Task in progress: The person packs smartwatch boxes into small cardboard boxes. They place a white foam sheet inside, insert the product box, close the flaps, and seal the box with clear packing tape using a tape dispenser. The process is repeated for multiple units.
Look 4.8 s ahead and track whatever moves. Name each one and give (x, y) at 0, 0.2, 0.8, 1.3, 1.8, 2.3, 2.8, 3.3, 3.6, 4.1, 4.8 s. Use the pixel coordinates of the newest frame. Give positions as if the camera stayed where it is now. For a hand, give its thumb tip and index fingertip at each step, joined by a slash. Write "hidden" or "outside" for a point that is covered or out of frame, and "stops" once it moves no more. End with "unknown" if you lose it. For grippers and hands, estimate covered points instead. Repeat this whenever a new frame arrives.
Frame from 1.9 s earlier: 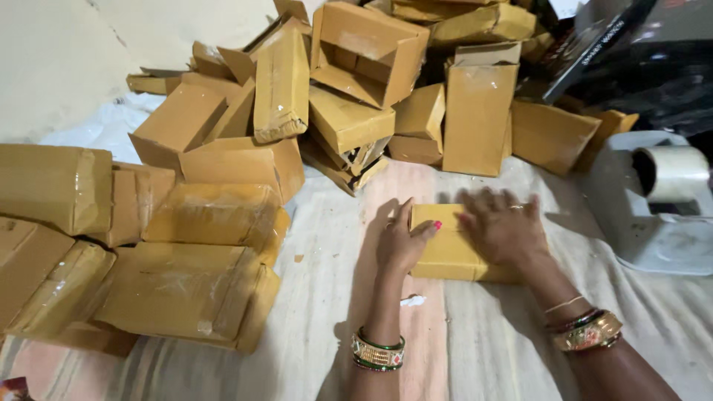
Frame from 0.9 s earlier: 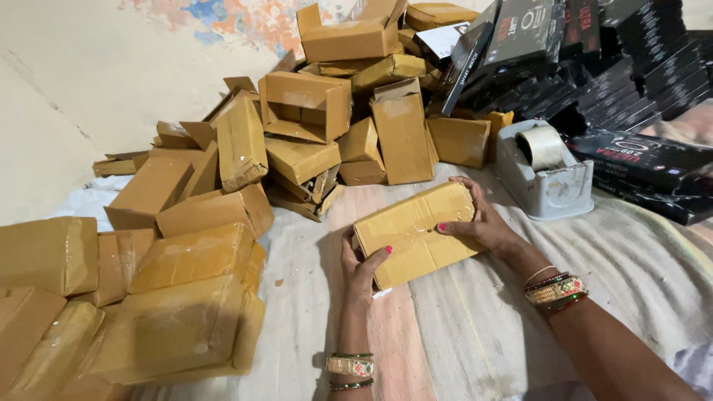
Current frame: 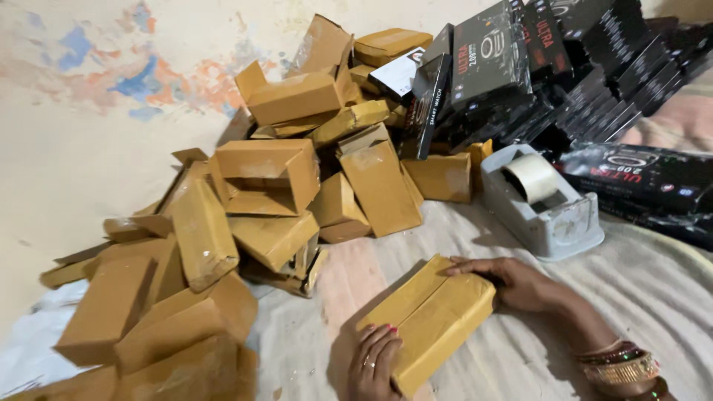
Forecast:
small taped cardboard box: (427, 323) (426, 318) (430, 314) (437, 304) (438, 309) (434, 304) (428, 304) (431, 307) (433, 304) (440, 299) (433, 304)
strip of clear tape: hidden hidden hidden hidden (553, 187) (569, 232) (448, 274) (424, 296) (430, 290) (428, 292) (426, 294)
left hand: (398, 358)/(395, 341) (390, 353)/(385, 332) (395, 331)/(374, 304) (476, 329)/(438, 283) (481, 327)/(421, 289) (458, 318)/(412, 284) (448, 318)/(425, 284) (452, 325)/(395, 278) (455, 323)/(392, 283) (452, 334)/(377, 294) (455, 323)/(388, 296)
right hand: (482, 306)/(442, 270) (482, 303)/(445, 264) (457, 279)/(466, 255) (582, 203)/(601, 196) (568, 192)/(560, 190) (588, 248)/(588, 250) (469, 270)/(473, 266) (435, 296)/(443, 271) (445, 284)/(467, 230) (391, 305)/(380, 271) (481, 236)/(482, 229)

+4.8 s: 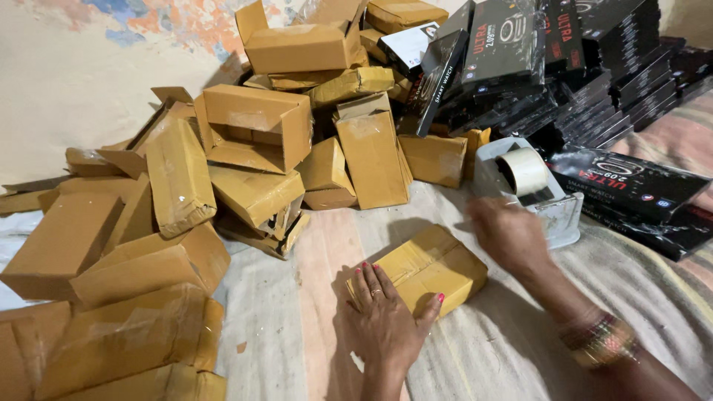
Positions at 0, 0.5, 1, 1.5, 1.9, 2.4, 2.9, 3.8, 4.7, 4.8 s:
small taped cardboard box: (419, 277) (418, 274) (420, 277) (423, 274) (414, 282) (414, 283) (398, 295) (412, 279) (418, 277) (418, 280)
strip of clear tape: hidden hidden (546, 175) (553, 207) (556, 235) (366, 285) (379, 288) hidden hidden hidden
strip of clear tape: hidden hidden hidden hidden hidden hidden hidden hidden (568, 178) (560, 203)
left hand: (438, 298)/(373, 266) (449, 313)/(373, 266) (450, 318)/(374, 265) (440, 321)/(363, 255) (406, 339)/(358, 260) (403, 336)/(346, 257) (404, 340)/(334, 257) (406, 332)/(340, 262) (475, 297)/(431, 226) (476, 298)/(429, 222)
right hand: (474, 216)/(476, 210) (547, 185)/(561, 195) (556, 177)/(555, 175) (568, 225)/(569, 223) (567, 235)/(572, 231) (368, 300)/(373, 285) (374, 260)/(399, 197) (442, 220)/(448, 207) (580, 195)/(577, 194) (578, 211)/(578, 216)

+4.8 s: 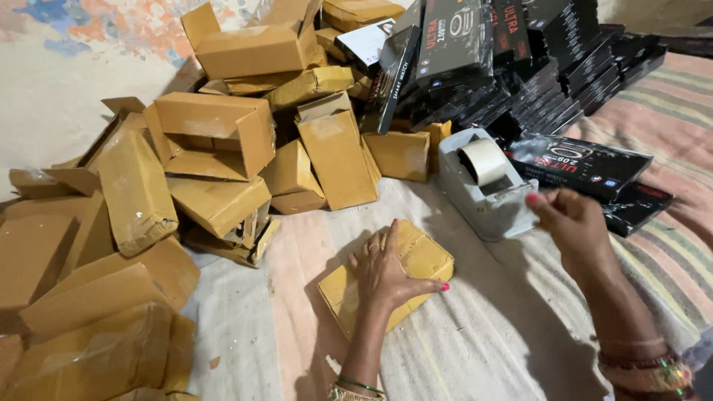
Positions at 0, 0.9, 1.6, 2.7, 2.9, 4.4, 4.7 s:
small taped cardboard box: (387, 277) (365, 295) (324, 309) (316, 321) (301, 341) (371, 282) (378, 289)
strip of clear tape: (516, 190) (438, 269) (325, 272) (308, 306) hidden hidden hidden
left hand: (443, 290)/(394, 219) (408, 285)/(339, 247) (365, 288)/(295, 283) (358, 334)/(255, 310) (308, 333)/(257, 281) (339, 331)/(294, 311) (337, 311)/(315, 289)
right hand: (533, 197)/(533, 201) (463, 268)/(469, 267) (337, 276)/(351, 261) (314, 332)/(309, 279) (304, 338)/(301, 290) (441, 251)/(435, 259) (486, 213)/(498, 212)

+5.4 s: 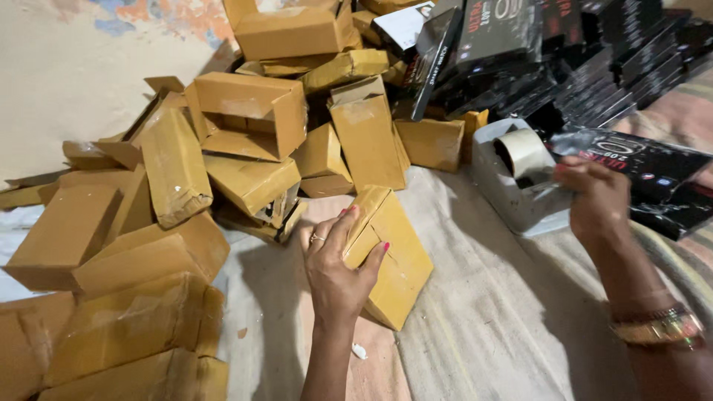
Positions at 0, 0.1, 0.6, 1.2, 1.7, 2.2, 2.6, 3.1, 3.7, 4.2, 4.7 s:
small taped cardboard box: (384, 258) (386, 258) (385, 260) (380, 260) (376, 260) (375, 264) (364, 268) (408, 258) (401, 259) (405, 253) (306, 258)
strip of clear tape: (550, 164) (560, 170) (565, 218) (376, 233) (349, 213) (344, 232) hidden hidden hidden hidden hidden
left hand: (382, 246)/(353, 210) (379, 244)/(350, 211) (376, 244)/(350, 223) (379, 248)/(352, 218) (338, 228)/(336, 222) (329, 234)/(330, 215) (310, 249)/(317, 234) (337, 265)/(342, 261) (359, 276)/(351, 261) (361, 274)/(346, 261) (261, 309)/(268, 291)
right hand: (563, 171)/(562, 167) (576, 178)/(581, 174) (588, 226)/(594, 223) (393, 238)/(396, 225) (392, 198)/(402, 141) (353, 220)/(343, 215) (364, 235)/(354, 205) (406, 306)/(393, 259) (392, 264)/(411, 220) (422, 239)/(444, 212) (341, 235)/(357, 217)

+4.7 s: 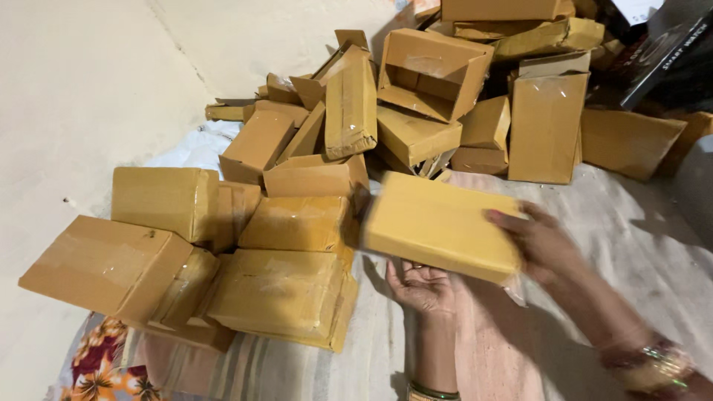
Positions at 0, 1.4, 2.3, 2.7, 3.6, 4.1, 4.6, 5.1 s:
small taped cardboard box: (443, 226) (270, 233) stops
black smartwatch box with white tray: hidden outside (709, 229) (473, 219) (563, 203) (547, 210) (533, 217) (530, 218)
black smartwatch box: hidden hidden hidden (485, 211) (485, 174) stops
left hand: (391, 258)/(405, 244) (437, 261)/(442, 253) (448, 262)/(448, 253) (428, 252)/(437, 239) (533, 216)/(504, 201) (527, 211)/(504, 197) (511, 219)/(483, 201) (494, 217)/(502, 206)
right hand: (495, 213)/(508, 202) outside (711, 303)/outside (476, 251)/(490, 202) (586, 203)/(554, 212) (559, 227)/(541, 211) (542, 229)/(522, 207) (551, 225)/(534, 213)

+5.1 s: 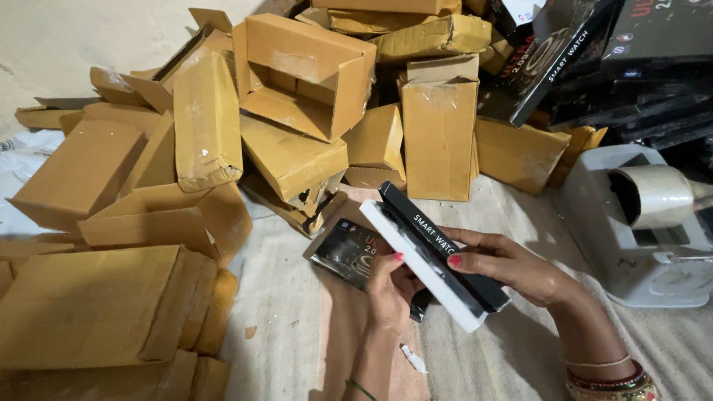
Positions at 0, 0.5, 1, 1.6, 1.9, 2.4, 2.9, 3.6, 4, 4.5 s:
black smartwatch box with white tray: (435, 256) (436, 258) (430, 259) (398, 266) (404, 264) (420, 258) (397, 260) (394, 262) (429, 273) (465, 288)
left hand: (396, 252)/(406, 234) (376, 245)/(392, 231) (375, 246)/(393, 229) (345, 248)/(381, 223) (352, 245)/(383, 226) (398, 253)/(398, 237) (349, 248)/(375, 225) (345, 254)/(372, 225) (398, 251)/(394, 235) (443, 261)/(442, 259)
right hand: (458, 263)/(442, 238) (481, 232)/(463, 243) (469, 242)/(448, 235) (421, 307)/(407, 241) (436, 289)/(422, 228) (471, 261)/(439, 229) (418, 331)/(419, 245) (414, 335)/(403, 255) (432, 263)/(441, 227) (477, 246)/(474, 248)

